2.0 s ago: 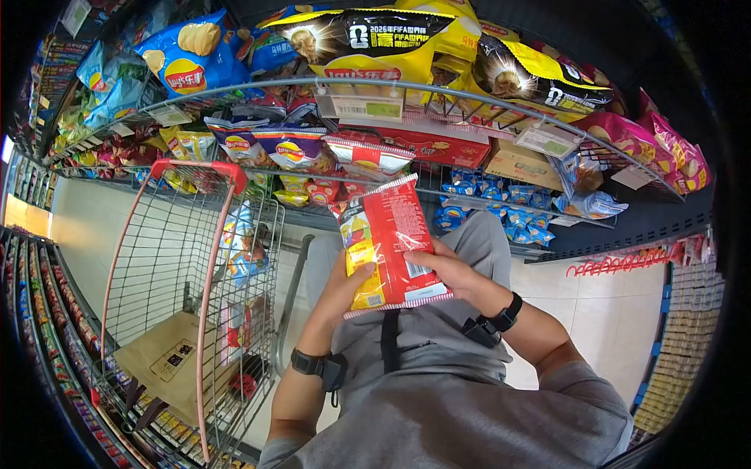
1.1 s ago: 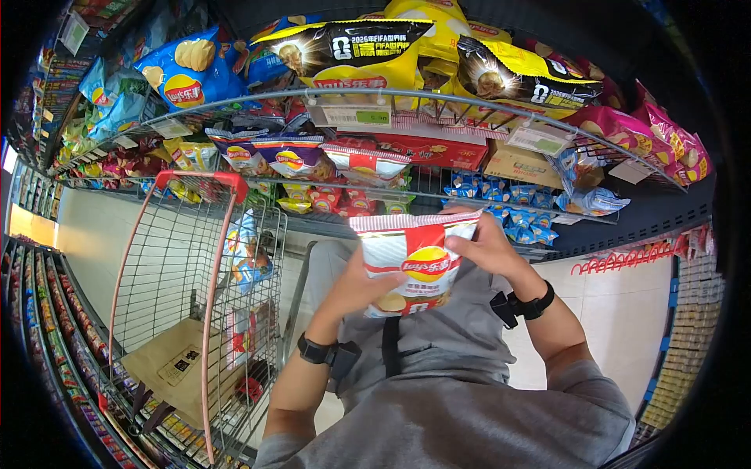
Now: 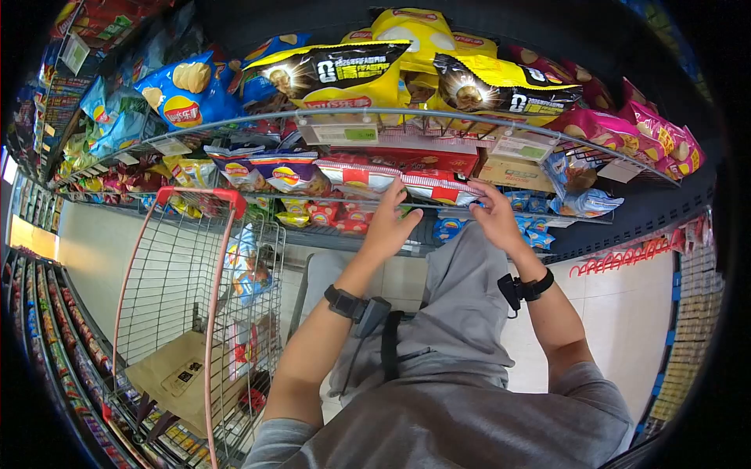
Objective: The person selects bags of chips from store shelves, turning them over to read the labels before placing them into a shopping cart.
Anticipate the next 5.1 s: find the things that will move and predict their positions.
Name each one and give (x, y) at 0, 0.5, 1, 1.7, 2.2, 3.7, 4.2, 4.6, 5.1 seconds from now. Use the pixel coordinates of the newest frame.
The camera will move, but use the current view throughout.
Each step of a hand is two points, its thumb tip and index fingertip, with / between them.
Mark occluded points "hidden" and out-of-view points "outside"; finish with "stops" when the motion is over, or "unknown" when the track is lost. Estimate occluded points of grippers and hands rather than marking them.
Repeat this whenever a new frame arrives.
light blue striped Lay's chip bag: (248, 265) (248, 265) (248, 265) (246, 267) (138, 258) (394, 262) (359, 241) (407, 252) (402, 240)
left hand: (416, 212)/(397, 177) (289, 210)/(294, 190) (178, 264)/(183, 265) (225, 260)/(231, 269) (123, 263)/(117, 253) (373, 260)/(362, 238) (382, 282)/(358, 246) (385, 247)/(382, 226) (381, 236)/(379, 221)
right hand: (473, 207)/(469, 185) (308, 243)/(298, 238) (152, 239)/(157, 241) (223, 253)/(236, 237) (135, 235)/(143, 224) (414, 261)/(408, 242) (400, 295)/(389, 238) (438, 259)/(426, 234) (432, 240)/(416, 227)

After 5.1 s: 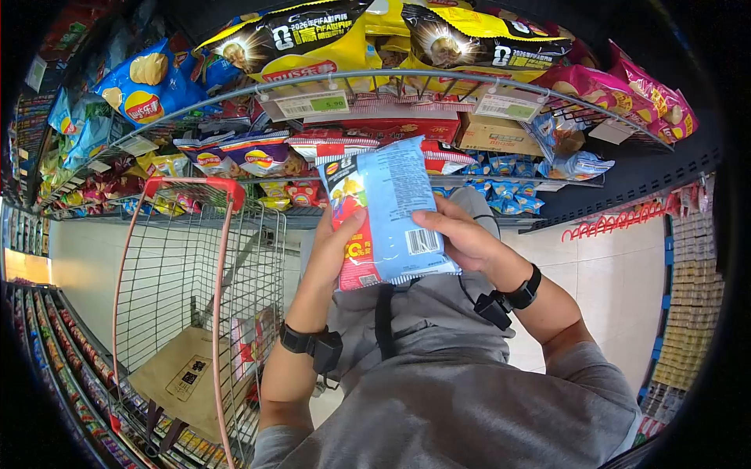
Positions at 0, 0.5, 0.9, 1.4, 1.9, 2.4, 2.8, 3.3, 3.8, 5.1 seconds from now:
light blue striped Lay's chip bag: (385, 215) (379, 213) (380, 212) (388, 189) (393, 218) (557, 195) (559, 167) (558, 169) (558, 170) (554, 161)
light blue chip bag with food picture: (559, 136) (559, 136) (559, 136) (559, 136) (559, 136) (559, 136) (559, 136) (557, 142) (579, 139) (566, 124)
left hand: (362, 212)/(358, 196) (352, 208)/(352, 196) (353, 208)/(353, 193) (348, 216)/(328, 186) (390, 262)/(363, 229) (541, 210)/(543, 167) (549, 166)/(542, 144) (550, 172)/(543, 151) (548, 173)/(544, 154) (524, 190)/(526, 174)
right hand: (416, 212)/(398, 199) (406, 207)/(392, 200) (408, 204)/(391, 198) (416, 229)/(415, 176) (458, 303)/(444, 247) (584, 204)/(590, 176) (574, 178)/(576, 162) (589, 140)/(596, 125) (598, 119)/(597, 114) (592, 182)/(590, 169)

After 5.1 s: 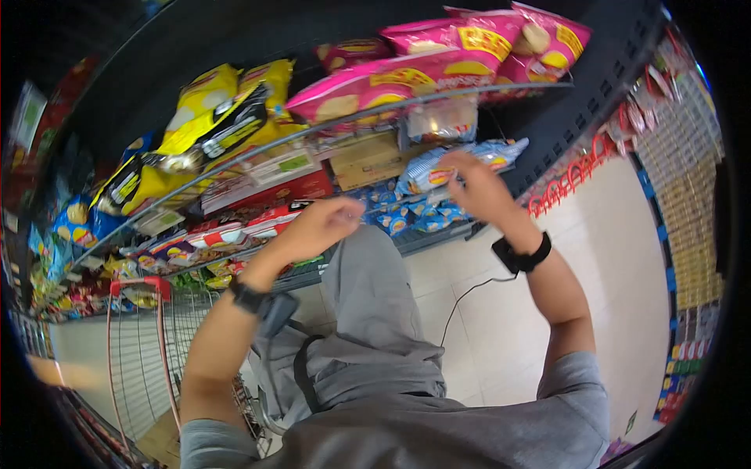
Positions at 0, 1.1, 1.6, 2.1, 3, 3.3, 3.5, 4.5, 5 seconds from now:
red and white Lay's chip bag: hidden (207, 409) (131, 389) (129, 344) (297, 338) (268, 341) (265, 340) (221, 286) (223, 272)
left hand: (355, 226)/(361, 207) (206, 408)/(205, 399) (106, 400)/(101, 386) (62, 347)/(54, 323) (270, 334)/(298, 333) (239, 339)/(268, 332) (235, 341)/(262, 335) (224, 306)/(214, 280) (245, 317)/(215, 287)
right hand: (454, 180)/(446, 167) (140, 383)/(143, 383) (100, 383)/(106, 380) (140, 327)/(139, 303) unknown

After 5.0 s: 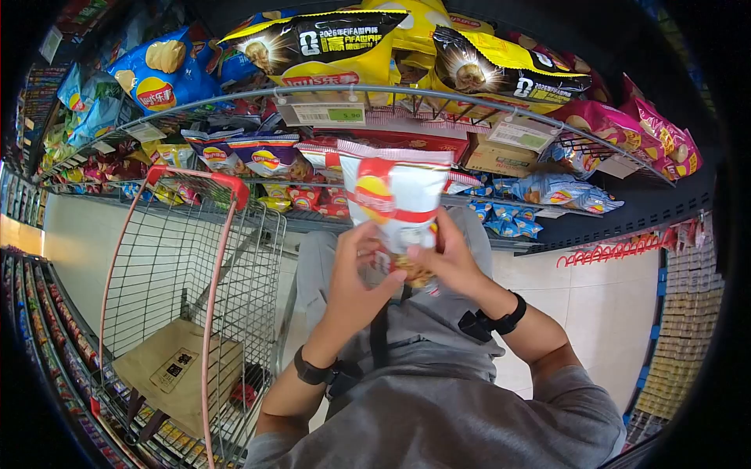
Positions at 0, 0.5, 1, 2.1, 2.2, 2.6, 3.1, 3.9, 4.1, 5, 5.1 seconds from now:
red and white Lay's chip bag: (462, 182) (462, 182) (462, 182) (462, 182) (462, 182) (462, 182) (462, 182) (462, 182) (462, 182) (445, 179) (444, 179)
red and white Lay's chip bag: (394, 211) (369, 235) (382, 237) (389, 232) (387, 232) (378, 242) (388, 229) (437, 262) (475, 253) (493, 182) (488, 183)
left hand: (397, 271)/(367, 224) (359, 258)/(342, 226) (357, 233)/(354, 216) (362, 241)/(354, 220) (362, 243)/(354, 222) (349, 245)/(349, 229) (348, 248)/(330, 221) (429, 290)/(426, 247) (462, 285)/(462, 227) (426, 178)/(428, 173) (428, 182)/(428, 178)
right hand: (409, 250)/(416, 199) (415, 254)/(406, 200) (406, 242)/(396, 219) (416, 234)/(403, 219) (416, 237)/(403, 220) (402, 266)/(392, 231) (406, 252)/(405, 218) (469, 281)/(463, 226) (507, 275)/(504, 232) (509, 195)/(512, 170) (501, 199)/(503, 173)

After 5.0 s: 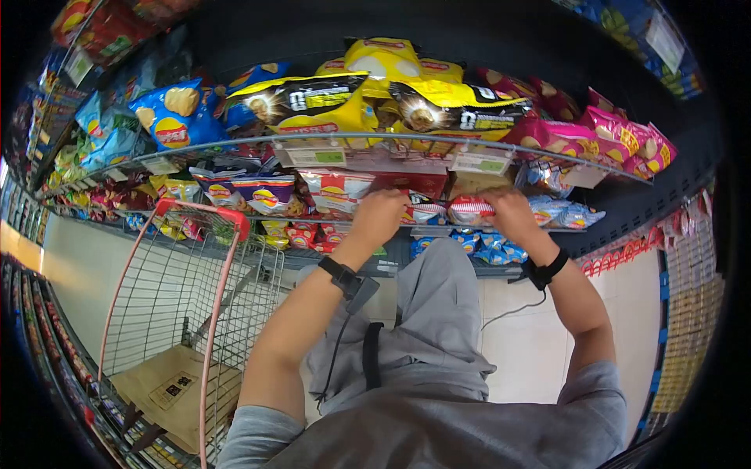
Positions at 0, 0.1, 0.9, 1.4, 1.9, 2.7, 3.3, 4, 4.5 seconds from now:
red and white Lay's chip bag: (420, 209) (420, 209) (404, 211) (404, 211) (404, 211) (404, 211) hidden hidden hidden
red and white Lay's chip bag: (472, 210) (468, 211) (449, 211) (480, 211) (480, 211) hidden hidden hidden hidden
wire shopping cart with red trim: (185, 331) (185, 331) (185, 331) (188, 341) (181, 349) (141, 350) (117, 336) (99, 322) (95, 312)
blue plastic stool: hidden hidden hidden (330, 427) (330, 427) (339, 353) (278, 328) (254, 337) (267, 340)
left hand: (405, 209)/(406, 205) (406, 212)/(406, 209) (226, 314)/(207, 295) (202, 364)/(202, 368) (182, 383)/(180, 385) (115, 352)/(121, 360) (86, 323)/(89, 329) (78, 302)/(80, 306) (76, 299)/(78, 302)
right hand: (482, 218)/(483, 195) (476, 223)/(475, 200) (447, 225)/(441, 197) (333, 305)/(333, 296) (370, 313)/(374, 309) (307, 350)/(328, 352) (243, 328)/(262, 318) (216, 323)/(228, 318) (120, 316)/(127, 317)

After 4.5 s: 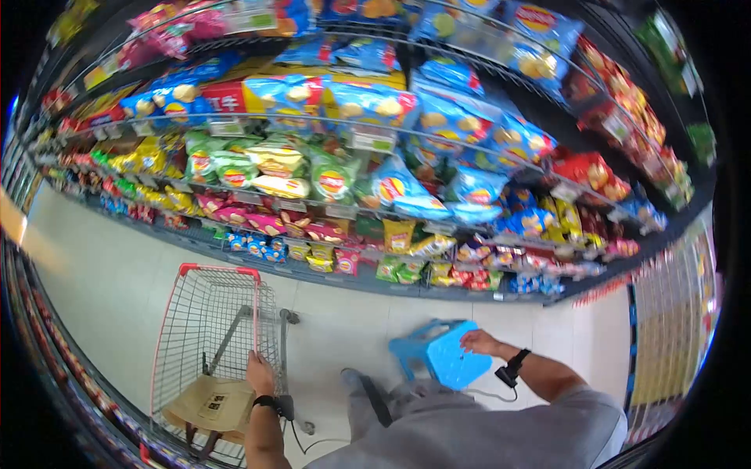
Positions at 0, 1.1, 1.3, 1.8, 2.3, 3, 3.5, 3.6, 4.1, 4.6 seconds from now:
blue lime Lay's chip bag: (516, 141) (516, 141) (503, 143) (530, 145) (405, 227) (305, 279) (301, 279) (303, 281) (308, 275) (283, 262)
left hand: (260, 355)/(258, 357) (485, 171)/(488, 149) (517, 139)/(515, 111) (535, 165)/(528, 109) (381, 212)/(349, 162) (275, 272)/(263, 246) (269, 264)/(267, 261) (270, 264)/(272, 262) (285, 270)/(280, 259) (279, 267)/(248, 239)
right hand: (462, 344)/(460, 344) (551, 156)/(561, 138) (547, 151)/(561, 131) (569, 150)/(571, 136) (443, 210)/(447, 208) (293, 273)/(302, 245) (293, 263)/(293, 264) (297, 264)/(300, 267) (306, 263)/(304, 264) (291, 295)/(289, 246)

